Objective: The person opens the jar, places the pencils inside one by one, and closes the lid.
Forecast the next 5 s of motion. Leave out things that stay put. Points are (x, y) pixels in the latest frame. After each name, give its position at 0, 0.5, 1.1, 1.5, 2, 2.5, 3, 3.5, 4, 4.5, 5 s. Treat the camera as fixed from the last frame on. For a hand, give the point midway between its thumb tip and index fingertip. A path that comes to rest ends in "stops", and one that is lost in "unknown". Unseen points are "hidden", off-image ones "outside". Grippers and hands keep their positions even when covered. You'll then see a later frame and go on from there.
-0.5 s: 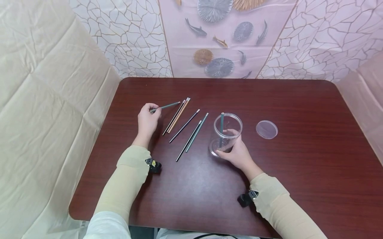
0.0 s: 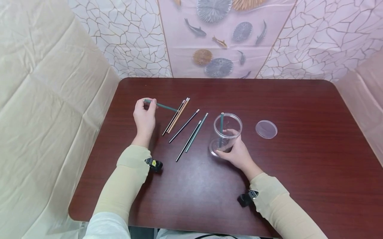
green pencil: (162, 106) (162, 105) (168, 100) (172, 99) (178, 96) (187, 102) (192, 104) (202, 110) (211, 118) (216, 123) (217, 126)
left hand: (158, 100) (155, 98) (158, 90) (161, 87) (163, 82) (176, 85) (183, 87) (195, 94) (207, 102) (215, 112) (219, 117)
right hand: (221, 151) (221, 152) (221, 152) (222, 152) (222, 152) (222, 152) (222, 152) (223, 147) (224, 148) (225, 142) (225, 141)

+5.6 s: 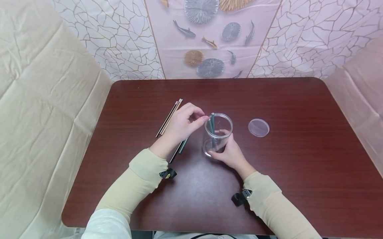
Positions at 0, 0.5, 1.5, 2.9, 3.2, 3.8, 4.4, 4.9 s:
left hand: (209, 117) (204, 112) (196, 109) (170, 109) (168, 113) (166, 129) stops

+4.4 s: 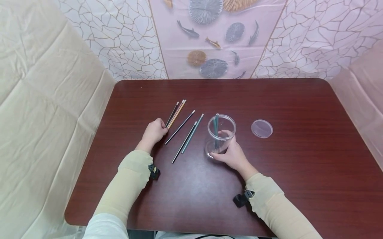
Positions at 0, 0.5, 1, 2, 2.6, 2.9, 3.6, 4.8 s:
black pencil: (170, 118) (169, 117) (169, 114) (168, 112) (172, 100) (174, 97) (181, 98) (193, 112)
left hand: (169, 128) (169, 127) (172, 118) (177, 112) (173, 97) (170, 93) (170, 90) (187, 101)

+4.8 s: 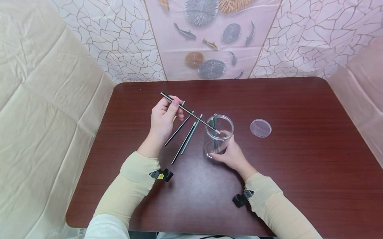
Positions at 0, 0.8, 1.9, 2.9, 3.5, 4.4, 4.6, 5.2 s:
black pencil: (191, 113) (201, 119) (211, 129) (212, 135) stops
left hand: (184, 102) (199, 108) (214, 123) (206, 118) (195, 111) (180, 108) (178, 109) (171, 112)

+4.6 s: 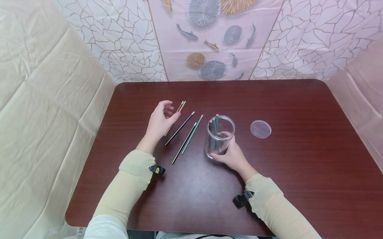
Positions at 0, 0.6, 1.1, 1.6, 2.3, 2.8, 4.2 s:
red pencil: (178, 109) (178, 109) (178, 109) (178, 109) (178, 109) (173, 119) (169, 110)
left hand: (180, 108) (173, 112) (172, 120) (173, 126) (172, 128) (172, 130) (167, 112)

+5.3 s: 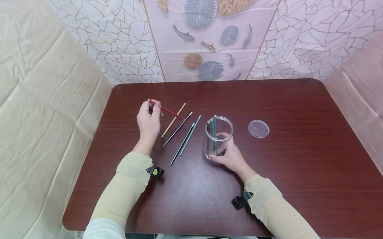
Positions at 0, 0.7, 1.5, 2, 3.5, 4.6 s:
red pencil: (167, 110) (173, 105) (180, 107) (190, 114) (208, 128) (211, 132)
left hand: (163, 103) (163, 96) (165, 95) (179, 100) (208, 119) (212, 124)

